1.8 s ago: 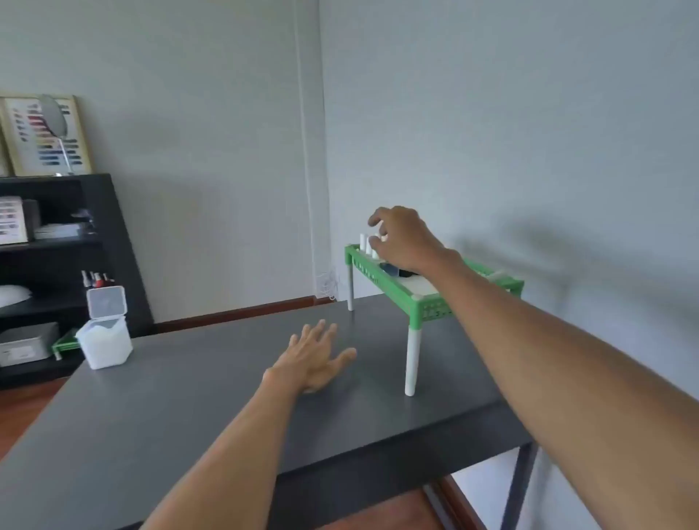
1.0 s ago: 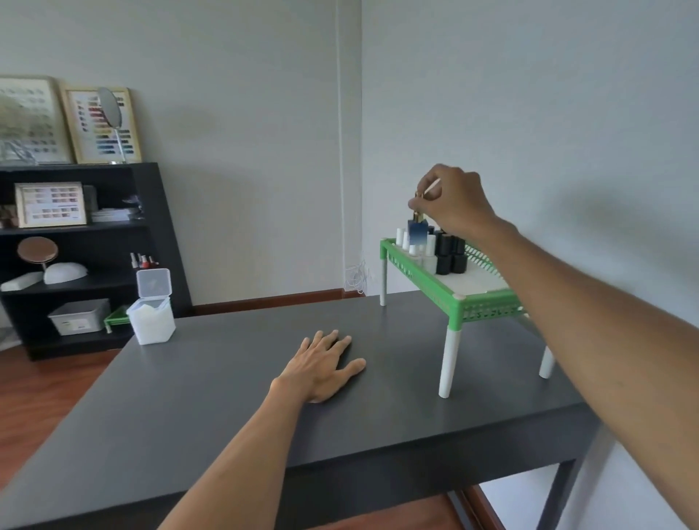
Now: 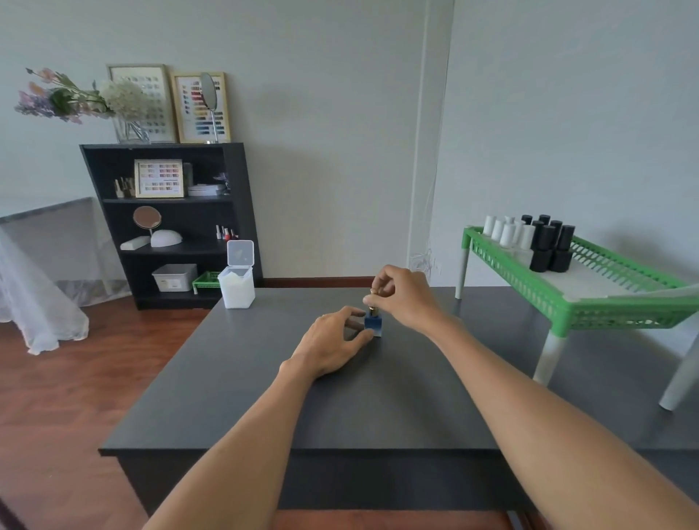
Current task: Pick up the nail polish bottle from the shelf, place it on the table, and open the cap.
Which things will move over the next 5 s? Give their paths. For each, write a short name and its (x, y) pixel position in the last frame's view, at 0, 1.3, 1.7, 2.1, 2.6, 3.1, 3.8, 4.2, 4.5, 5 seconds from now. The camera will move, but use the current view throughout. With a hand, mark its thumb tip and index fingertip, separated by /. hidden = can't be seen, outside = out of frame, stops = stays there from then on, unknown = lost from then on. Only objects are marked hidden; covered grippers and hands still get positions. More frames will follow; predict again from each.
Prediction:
gold nail polish cap with brush: (374, 306) (368, 304) (369, 306) (369, 300) (370, 300) (380, 295) (394, 309) (400, 321) stops
right hand: (363, 302)/(375, 294) (365, 304)/(365, 293) (360, 302)/(366, 295) (361, 306)/(360, 293) (365, 303)/(366, 302) (377, 302)/(374, 289) (405, 317)/(397, 308) (397, 333)/(400, 320) (398, 335)/(403, 322) (397, 336)/(400, 316)

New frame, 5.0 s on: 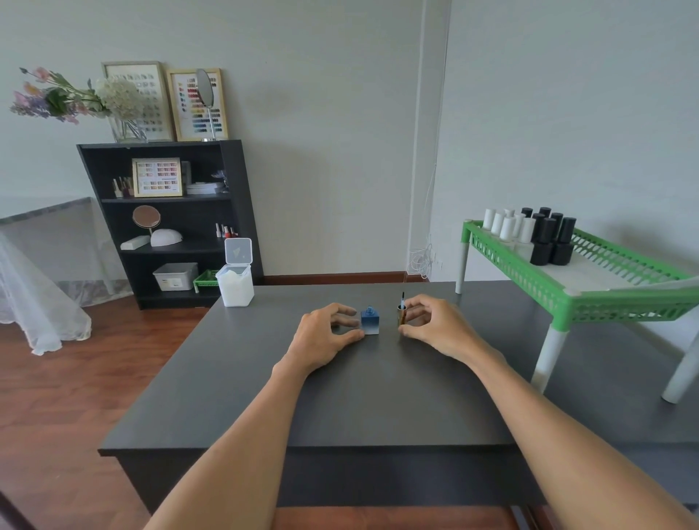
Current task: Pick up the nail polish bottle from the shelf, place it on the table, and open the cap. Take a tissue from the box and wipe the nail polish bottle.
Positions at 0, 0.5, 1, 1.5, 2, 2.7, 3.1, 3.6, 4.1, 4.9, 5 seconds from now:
small white tissue: hidden hidden hidden hidden hidden hidden hidden hidden (234, 267) (239, 256) (244, 248)
left hand: (362, 332)/(353, 315) (338, 317)/(332, 323) (247, 317)/(244, 321) (233, 291)/(212, 287) (242, 288)/(217, 284) (244, 291)/(215, 277) (248, 294)/(216, 279) (248, 295)/(216, 267) (250, 293)/(229, 271) stops
right hand: (397, 332)/(400, 312) (422, 294)/(412, 284) (287, 281)/(284, 278) (235, 265)/(235, 263) (233, 272)/(228, 274) (232, 270)/(229, 267) (234, 269)/(233, 268) (237, 271)/(234, 270) (234, 265)/(236, 261) (241, 252)/(239, 247) (245, 244)/(243, 232)

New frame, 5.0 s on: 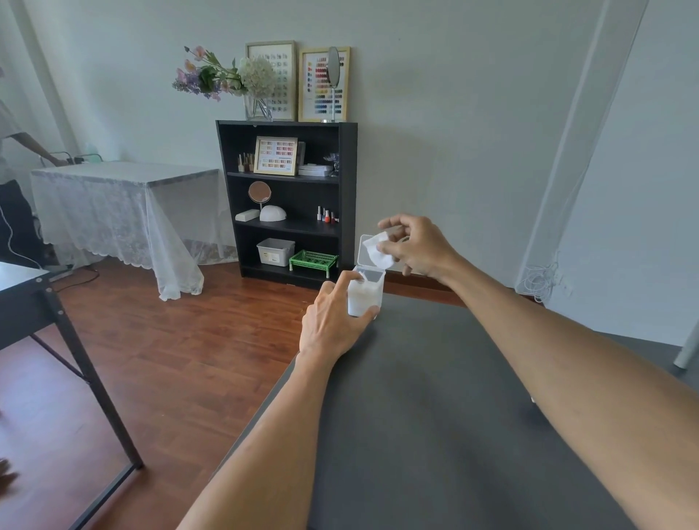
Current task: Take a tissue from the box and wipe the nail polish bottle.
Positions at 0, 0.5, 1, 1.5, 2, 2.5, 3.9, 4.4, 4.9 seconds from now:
blue nail polish bottle: hidden (547, 389) (547, 389) (547, 389) (550, 390) (556, 404) (559, 413) stops
small white tissue: (379, 250) (422, 265) (569, 333) (620, 397) (620, 402) (585, 396) (578, 416) (580, 417) (584, 419)
left hand: (377, 307)/(358, 279) (386, 309)/(359, 286) (541, 403)/(513, 370) (554, 405)/(526, 364) (553, 396)/(539, 373) (557, 416)/(547, 384) (560, 427)/(567, 399) (560, 429)/(567, 399) (552, 427)/(556, 401)
right hand: (382, 246)/(380, 231) (430, 261)/(425, 253) (585, 325)/(578, 311) (641, 399)/(635, 392) (627, 401)/(633, 398) (599, 404)/(590, 389) (582, 423)/(582, 422) stops

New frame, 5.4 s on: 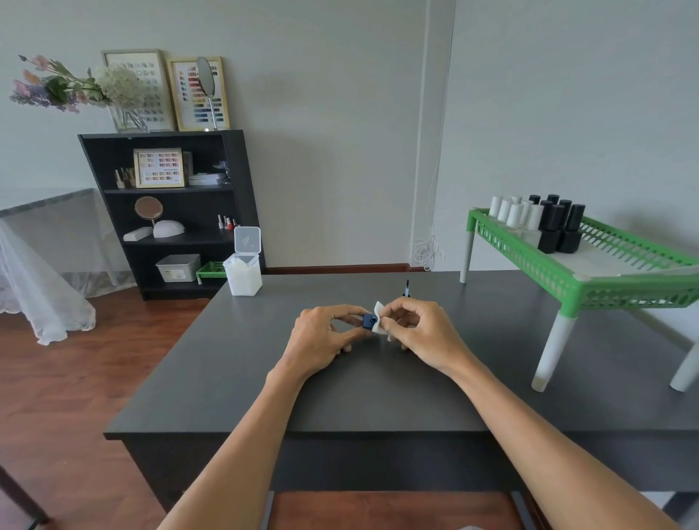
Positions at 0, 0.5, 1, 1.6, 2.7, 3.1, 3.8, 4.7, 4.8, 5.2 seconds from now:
left hand: (366, 332)/(368, 313) (366, 333)/(367, 317) (364, 334)/(368, 322) (368, 337)/(360, 327) (373, 344)/(366, 319) (374, 340)/(369, 319) (373, 331)/(367, 317) (375, 338)/(363, 325) stops

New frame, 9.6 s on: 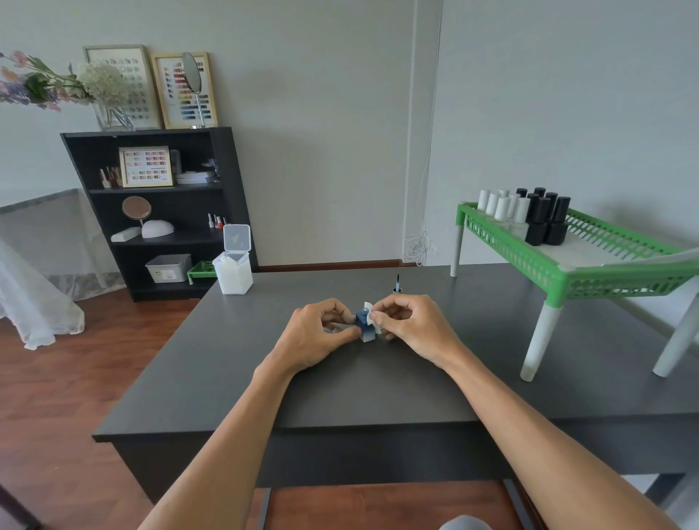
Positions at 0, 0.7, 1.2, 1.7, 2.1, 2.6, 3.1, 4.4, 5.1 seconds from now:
small white tissue: (370, 320) (370, 317) (368, 317) (369, 317) (372, 308) (358, 313) (357, 317) stops
right hand: (373, 315)/(373, 316) (373, 313)/(373, 316) (368, 325)/(370, 319) (368, 322)/(371, 321) (373, 309)/(374, 311) (365, 320)/(352, 313) (362, 326)/(352, 317) (359, 319)/(353, 316) (353, 318)/(352, 312)

